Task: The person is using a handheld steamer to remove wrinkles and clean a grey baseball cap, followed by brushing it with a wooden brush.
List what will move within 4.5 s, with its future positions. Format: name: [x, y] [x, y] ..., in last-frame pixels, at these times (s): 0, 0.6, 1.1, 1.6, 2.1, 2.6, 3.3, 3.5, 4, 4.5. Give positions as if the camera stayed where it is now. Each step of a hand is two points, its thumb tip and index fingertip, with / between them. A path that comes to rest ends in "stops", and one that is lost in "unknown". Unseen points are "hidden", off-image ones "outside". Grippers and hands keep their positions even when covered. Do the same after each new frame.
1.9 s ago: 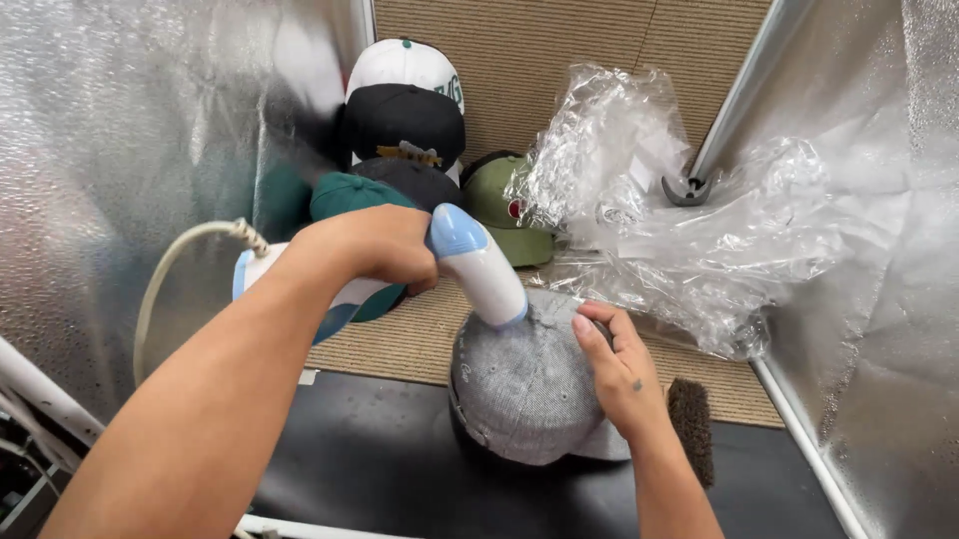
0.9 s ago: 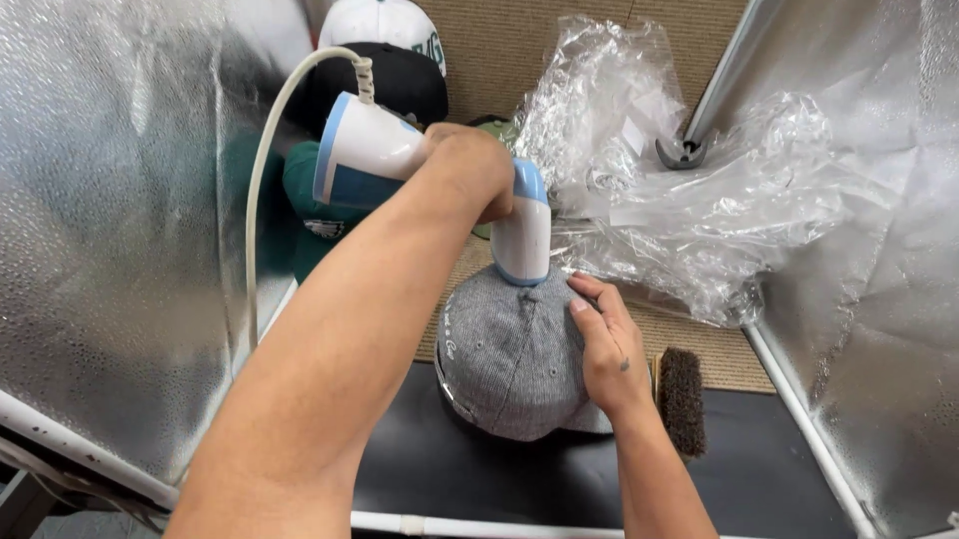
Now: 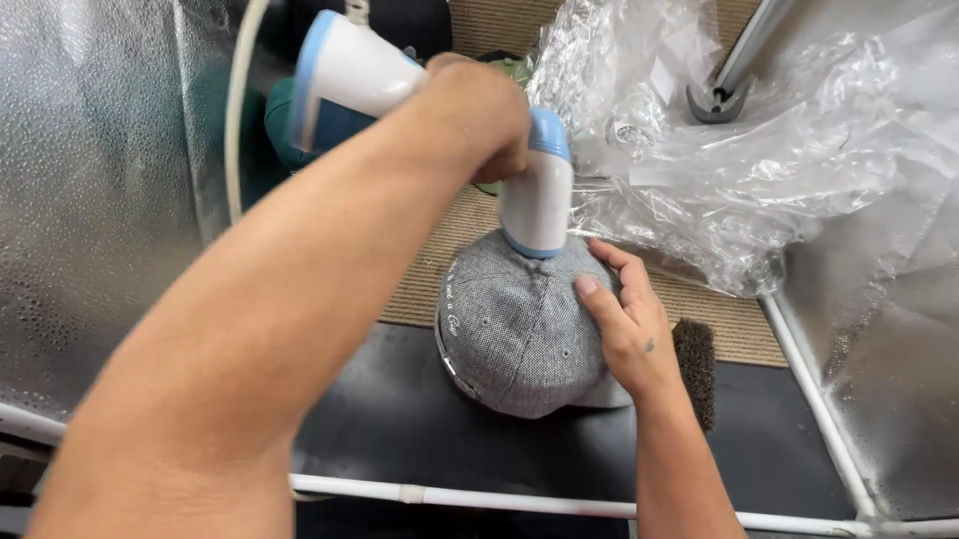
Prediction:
white and blue handheld steamer: [442, 120] [460, 129] [398, 151] [390, 149] [456, 126] [355, 169] [425, 135] [345, 178] [364, 187] [339, 249]
left hand: [478, 166]/[489, 147] [505, 165]/[507, 168] [458, 165]/[453, 160] [453, 166]/[445, 171] [474, 157]/[484, 165] [421, 180]/[417, 182] [444, 174]/[446, 162] [406, 194]/[390, 187] [409, 183]/[415, 186] [366, 256]/[359, 219]

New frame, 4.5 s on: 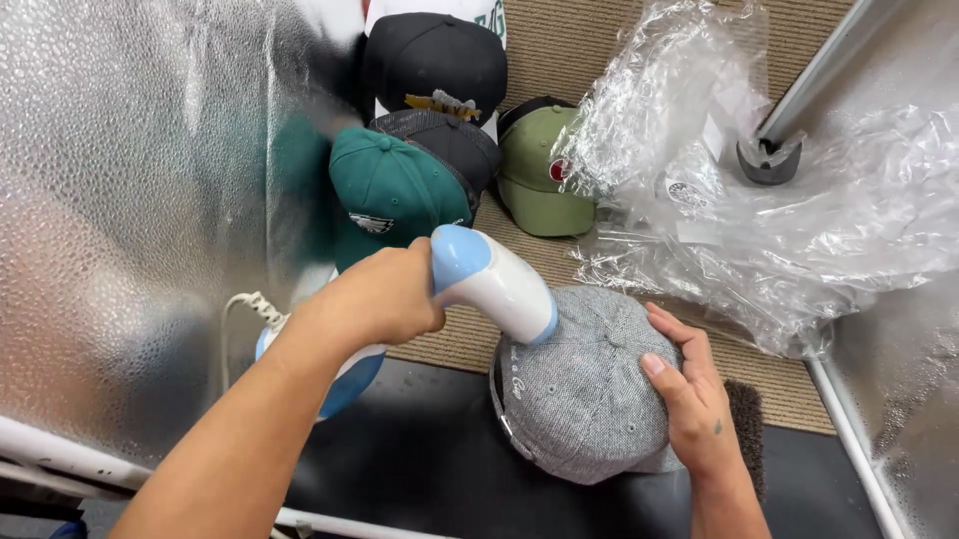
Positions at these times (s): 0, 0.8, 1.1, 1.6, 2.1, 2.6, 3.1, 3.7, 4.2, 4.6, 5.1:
white and blue handheld steamer: [405, 307] [429, 327] [343, 347] [385, 332] [407, 304] [467, 361] [393, 354] [465, 261] [391, 301] [398, 367] [413, 382]
grey baseball cap: [587, 386] [602, 394] [593, 385] [585, 386] [588, 382] [597, 391] [607, 389] stops
left hand: [432, 316]/[423, 278] [509, 319]/[520, 317] [431, 373]/[416, 316] [449, 322]/[462, 306] [456, 310]/[453, 267] [517, 356]/[518, 336] [448, 368]/[421, 311] [521, 274]/[526, 250] [457, 316]/[440, 266] [458, 359]/[439, 354] [468, 370]/[462, 360]
right hand: [650, 358]/[649, 319] [648, 360]/[644, 321] [647, 361]/[642, 320] [647, 362]/[645, 321] [681, 413]/[691, 375] [679, 370]/[678, 322] [642, 289]/[620, 282] [644, 289]/[618, 285] [639, 301]/[615, 289] [645, 298]/[620, 291] [634, 304]/[611, 295]

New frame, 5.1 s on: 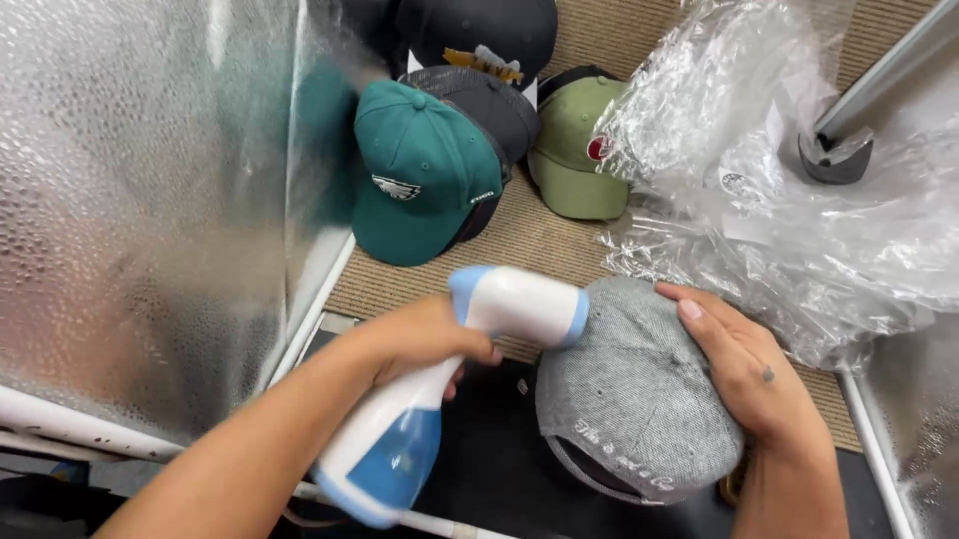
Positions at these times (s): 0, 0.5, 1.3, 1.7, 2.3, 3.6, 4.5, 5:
white and blue handheld steamer: [435, 367] [432, 354] [436, 308] [471, 290] [455, 372] [438, 362] [464, 345] [590, 349]
grey baseball cap: [640, 389] [644, 387] [651, 392] [658, 402] [658, 409] [645, 396] [680, 427] [665, 423]
left hand: [495, 359]/[486, 347] [489, 356]/[480, 345] [484, 321]/[469, 285] [530, 292]/[535, 246] [496, 372]/[478, 330] [507, 344]/[490, 335] [532, 338]/[558, 325] [697, 462]/[709, 393]
right hand: [685, 305]/[654, 291] [681, 305]/[651, 292] [687, 302]/[653, 288] [691, 297]/[655, 288] [683, 307]/[657, 288] [687, 298]/[654, 283] [702, 304]/[651, 289] [714, 311]/[660, 287]

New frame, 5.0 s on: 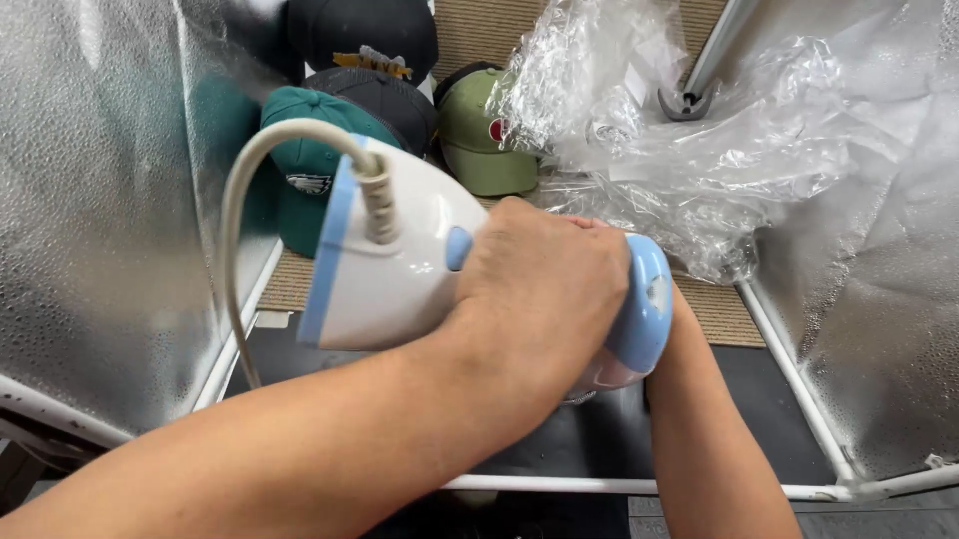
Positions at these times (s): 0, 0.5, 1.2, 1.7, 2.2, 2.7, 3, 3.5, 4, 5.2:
white and blue handheld steamer: [479, 266] [286, 360] [410, 284] [342, 273] [435, 273] [359, 283] [331, 286] [398, 280] [444, 277] [285, 363]
grey baseball cap: [552, 314] [542, 315] [524, 304] [519, 308] [546, 325] [544, 312] [537, 309] [534, 331] [559, 334] [515, 299]
left hand: [582, 340]/[584, 283] [346, 335]/[318, 308] [468, 262]/[435, 221] [408, 278]/[366, 229] [527, 302]/[527, 286] [447, 264]/[460, 257] [416, 259]/[429, 249] [496, 278]/[492, 262] [544, 291]/[553, 249] [334, 392]/[326, 333]
right hand: [592, 228]/[551, 222] [594, 214]/[549, 224] [638, 235]/[589, 232] [607, 191]/[565, 202] [555, 193]/[521, 210] [556, 193]/[517, 215] [555, 194]/[514, 213] [551, 191]/[537, 224] [554, 195]/[518, 212] [548, 198]/[510, 211]

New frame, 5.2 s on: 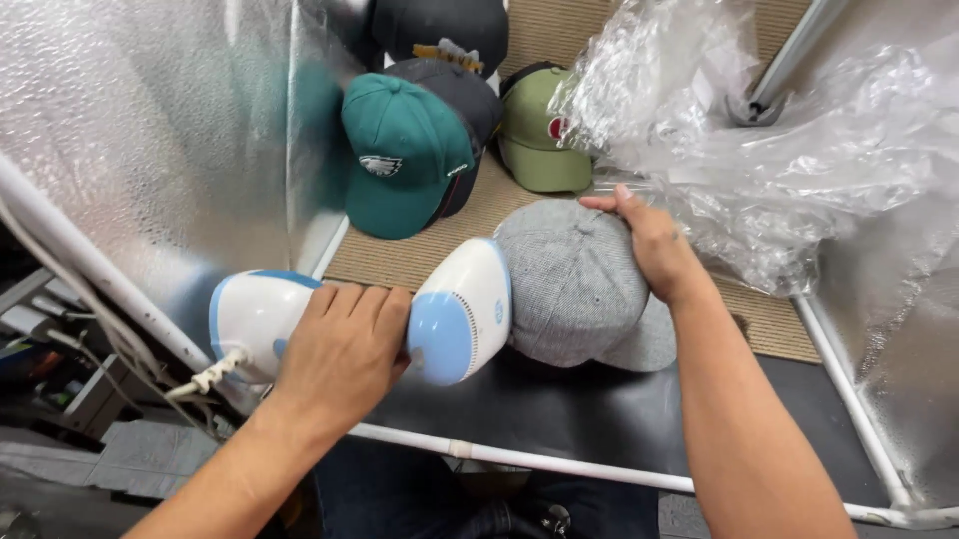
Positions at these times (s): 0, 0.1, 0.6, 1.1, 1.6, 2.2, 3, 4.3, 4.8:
white and blue handheld steamer: [360, 322] [362, 331] [422, 368] [447, 374] [487, 377] [385, 308] [368, 251] [407, 185] [405, 196]
grey baseball cap: [577, 284] [578, 287] [573, 284] [573, 286] [567, 282] [581, 290] [570, 316] [562, 315] [562, 318]
left hand: [397, 356]/[400, 297] [407, 355]/[411, 306] [455, 369]/[467, 354] [477, 382]/[494, 360] [525, 376]/[540, 361] [427, 330]/[431, 257] [446, 268]/[427, 233] [456, 193]/[442, 183] [457, 203]/[443, 193]
right hand: [618, 190]/[576, 202] [622, 187]/[580, 206] [623, 186]/[581, 203] [624, 187]/[583, 206] [625, 184]/[582, 202] [645, 273]/[634, 269] [663, 295]/[665, 271] [629, 223]/[589, 215] [629, 223]/[591, 214]

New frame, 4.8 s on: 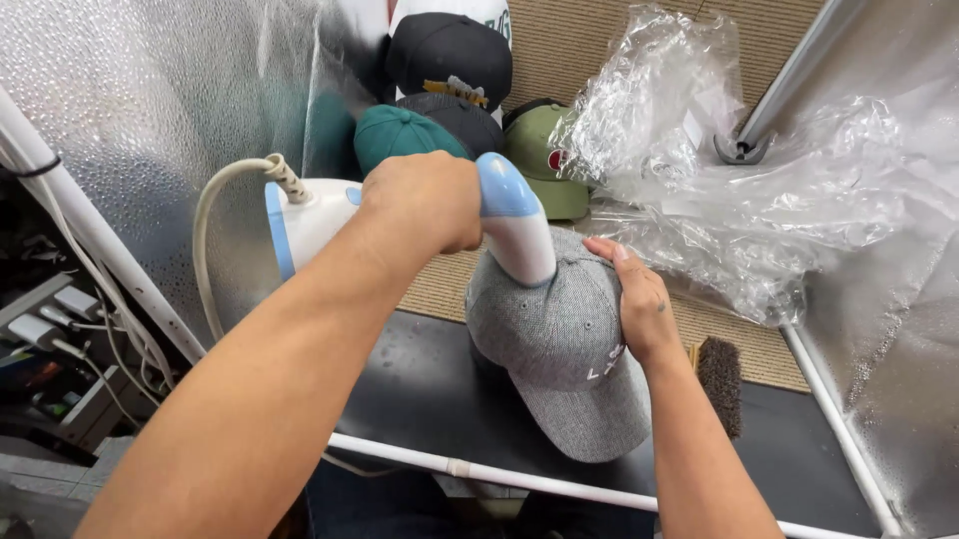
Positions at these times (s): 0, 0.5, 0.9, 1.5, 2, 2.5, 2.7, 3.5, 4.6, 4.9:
white and blue handheld steamer: [412, 217] [369, 354] [422, 271] [368, 359] [377, 345] [440, 289] [511, 248] [559, 228] [406, 282] [371, 327]
grey baseball cap: [557, 337] [566, 335] [561, 340] [568, 337] [540, 350] [542, 352] [548, 362] [525, 378] [512, 329] [517, 325]
left hand: [461, 225]/[448, 215] [424, 352]/[385, 317] [479, 259]/[468, 233] [420, 356]/[397, 323] [450, 338]/[417, 304] [500, 273]/[512, 265] [583, 305]/[591, 291] [607, 247]/[612, 256] [463, 267]/[450, 239] [442, 318]/[393, 280]
right hand: [621, 247]/[586, 239] [622, 248]/[586, 242] [621, 250]/[585, 242] [623, 324]/[615, 306] [567, 420]/[558, 414] [629, 243]/[597, 230] [642, 226]/[609, 219] [631, 236]/[604, 237] [552, 200]/[542, 220] [552, 206]/[543, 215]

